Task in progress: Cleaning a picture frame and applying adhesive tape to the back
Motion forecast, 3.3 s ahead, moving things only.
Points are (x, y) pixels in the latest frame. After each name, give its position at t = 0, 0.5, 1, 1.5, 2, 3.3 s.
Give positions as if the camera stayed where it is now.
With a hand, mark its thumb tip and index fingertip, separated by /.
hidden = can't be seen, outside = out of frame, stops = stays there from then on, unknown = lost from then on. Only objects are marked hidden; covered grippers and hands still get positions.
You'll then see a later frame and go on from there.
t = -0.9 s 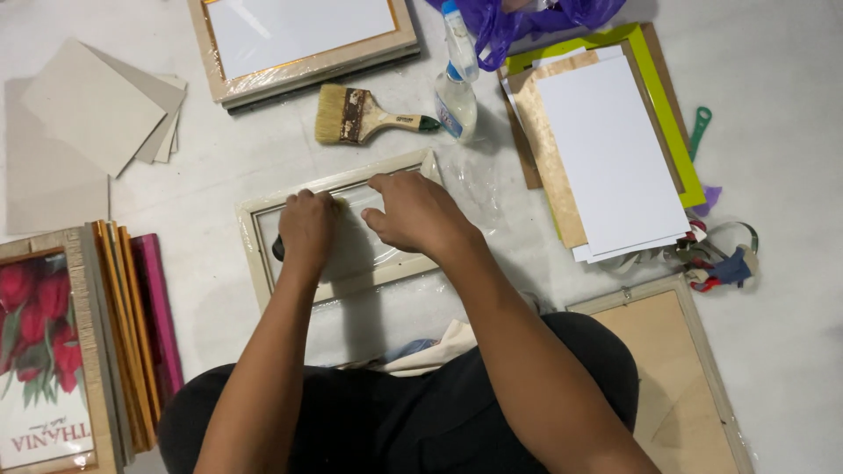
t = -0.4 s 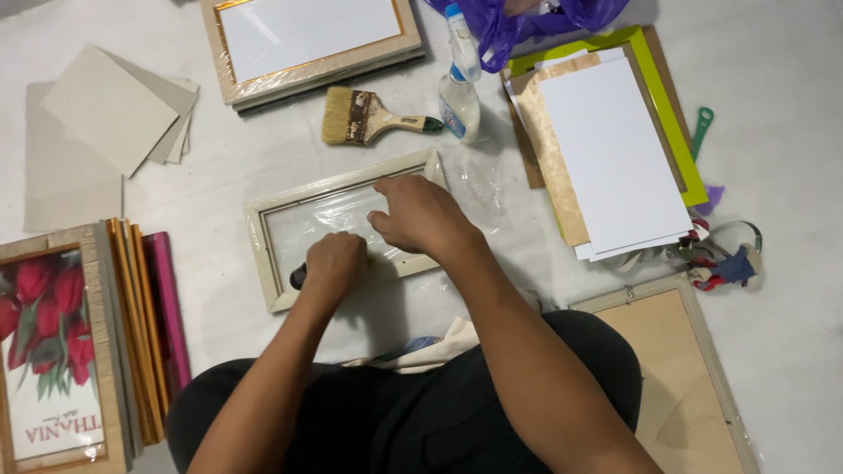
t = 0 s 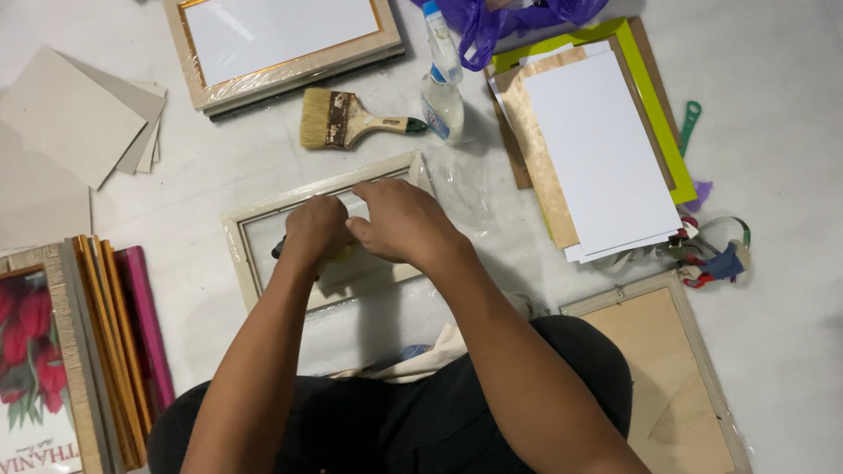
small black-handled brush: (298, 250) (308, 269) (313, 259) (327, 250) (335, 253) (347, 226)
left hand: (340, 228)/(337, 232) (353, 242)/(348, 237) (362, 236)/(356, 231) (377, 231)/(368, 220) (392, 233)/(380, 227) (393, 198)/(387, 198)
right hand: (358, 219)/(360, 195) (358, 225)/(362, 197) (362, 220)/(364, 195) (362, 219)/(361, 198) (378, 204)/(378, 178) (406, 177)/(412, 149)

